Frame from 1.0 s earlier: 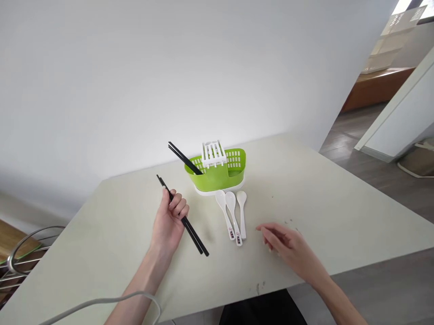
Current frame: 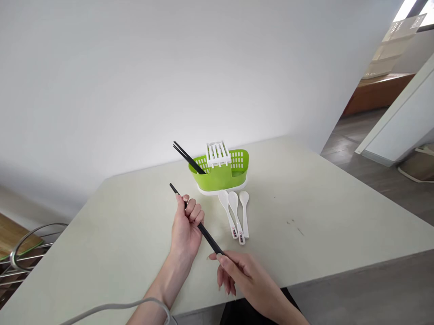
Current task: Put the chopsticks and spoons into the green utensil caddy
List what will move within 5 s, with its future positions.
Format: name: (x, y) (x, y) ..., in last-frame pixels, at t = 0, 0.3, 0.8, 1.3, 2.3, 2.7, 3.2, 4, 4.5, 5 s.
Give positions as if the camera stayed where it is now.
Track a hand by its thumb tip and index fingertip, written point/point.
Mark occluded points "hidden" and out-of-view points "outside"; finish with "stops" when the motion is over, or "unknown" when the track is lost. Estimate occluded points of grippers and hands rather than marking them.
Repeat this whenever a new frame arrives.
black chopsticks: (199, 225) (200, 224) (205, 224) (206, 224) (190, 174) (186, 161) (191, 162) stops
left hand: (181, 191)/(185, 203) (185, 192)/(188, 204) (189, 201)/(194, 212) (185, 203)/(190, 212) unknown
right hand: (220, 253)/(206, 264) (221, 254)/(224, 286) (237, 251)/(246, 279) (240, 249)/(249, 277) (265, 225)/(274, 244) (264, 225)/(274, 243) (264, 225)/(274, 243) (260, 221)/(263, 235) (245, 210)/(242, 212) (247, 205)/(246, 213)

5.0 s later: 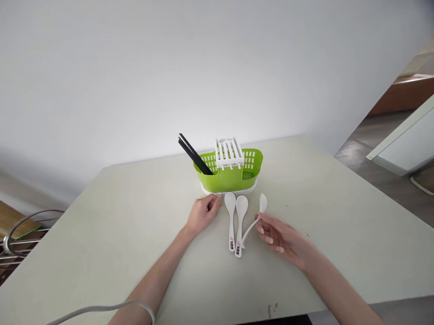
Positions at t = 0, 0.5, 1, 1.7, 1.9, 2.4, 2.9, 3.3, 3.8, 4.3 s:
white plastic spoon: (256, 221) (258, 228) (264, 230) (256, 238) (256, 239) (256, 248) (159, 150) (176, 157) (191, 165) (193, 164)
left hand: (220, 198)/(219, 209) (220, 198)/(217, 209) (220, 199)/(218, 210) (223, 201)/(222, 208) (231, 202)/(233, 203) (248, 217)/(236, 229) (139, 150)/(142, 157) (158, 151)/(162, 149) (185, 162)/(187, 159) (185, 164)/(184, 153)
right hand: (259, 214)/(257, 222) (258, 216)/(256, 230) (256, 215)/(261, 239) (244, 224)/(254, 248) (244, 228)/(255, 251) (250, 241)/(253, 260) (256, 229)/(249, 245) (258, 230)/(251, 242) (255, 228)/(250, 239) (255, 227)/(250, 238)

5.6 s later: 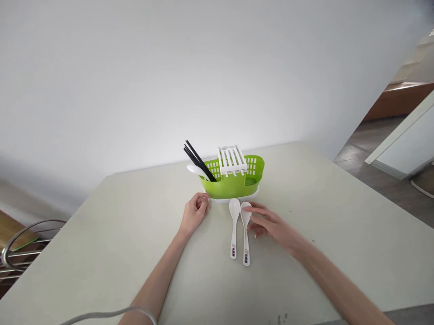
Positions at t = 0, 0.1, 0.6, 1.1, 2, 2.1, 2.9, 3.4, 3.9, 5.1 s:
white plastic spoon: (245, 231) (246, 231) (256, 238) (247, 227) (200, 175) (199, 174) (198, 176) stops
right hand: (250, 214)/(243, 211) (248, 213)/(242, 211) (249, 209)/(253, 208) (250, 194)/(250, 195) (208, 173)/(195, 173) (207, 177)/(195, 178) (204, 178)/(200, 181) (206, 176)/(202, 181) (206, 177)/(201, 182) (215, 198)/(215, 194)

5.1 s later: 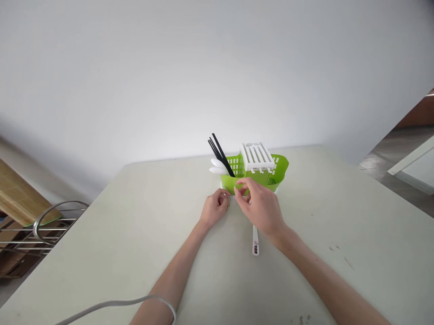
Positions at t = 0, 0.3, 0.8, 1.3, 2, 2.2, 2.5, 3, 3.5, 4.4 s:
white plastic spoon: (255, 232) (255, 232) (257, 226) (251, 236) (238, 218) (243, 196) (240, 169) (230, 178) stops
right hand: (237, 190)/(237, 187) (248, 210)/(252, 211) (258, 221)/(252, 216) (251, 231)/(246, 204) (240, 212)/(232, 209) (247, 191)/(238, 191) (246, 173)/(238, 167) (234, 179)/(227, 178) (242, 188)/(235, 176) (255, 189)/(263, 189)

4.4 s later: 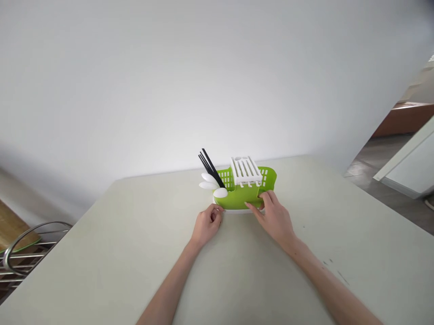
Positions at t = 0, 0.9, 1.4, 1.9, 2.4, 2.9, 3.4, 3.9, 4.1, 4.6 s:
black chopsticks: (212, 172) (226, 169) (241, 166) stops
white plastic spoon: (211, 179) (228, 175) (245, 173) stops
white plastic spoon: (211, 186) (231, 181) (251, 178) stops
white plastic spoon: (221, 192) (243, 187) (265, 183) stops
green utensil caddy: (244, 190) (256, 186) (268, 184) stops
left hand: (220, 215)/(223, 213) (201, 220)/(204, 220) (191, 224)/(195, 224) (190, 223)/(195, 224) (191, 223)/(196, 224) (193, 231)/(199, 234) stops
right hand: (249, 203)/(257, 203) (263, 198)/(275, 198) (275, 196)/(289, 193) (272, 208)/(286, 202) (236, 221)/(248, 227) stops

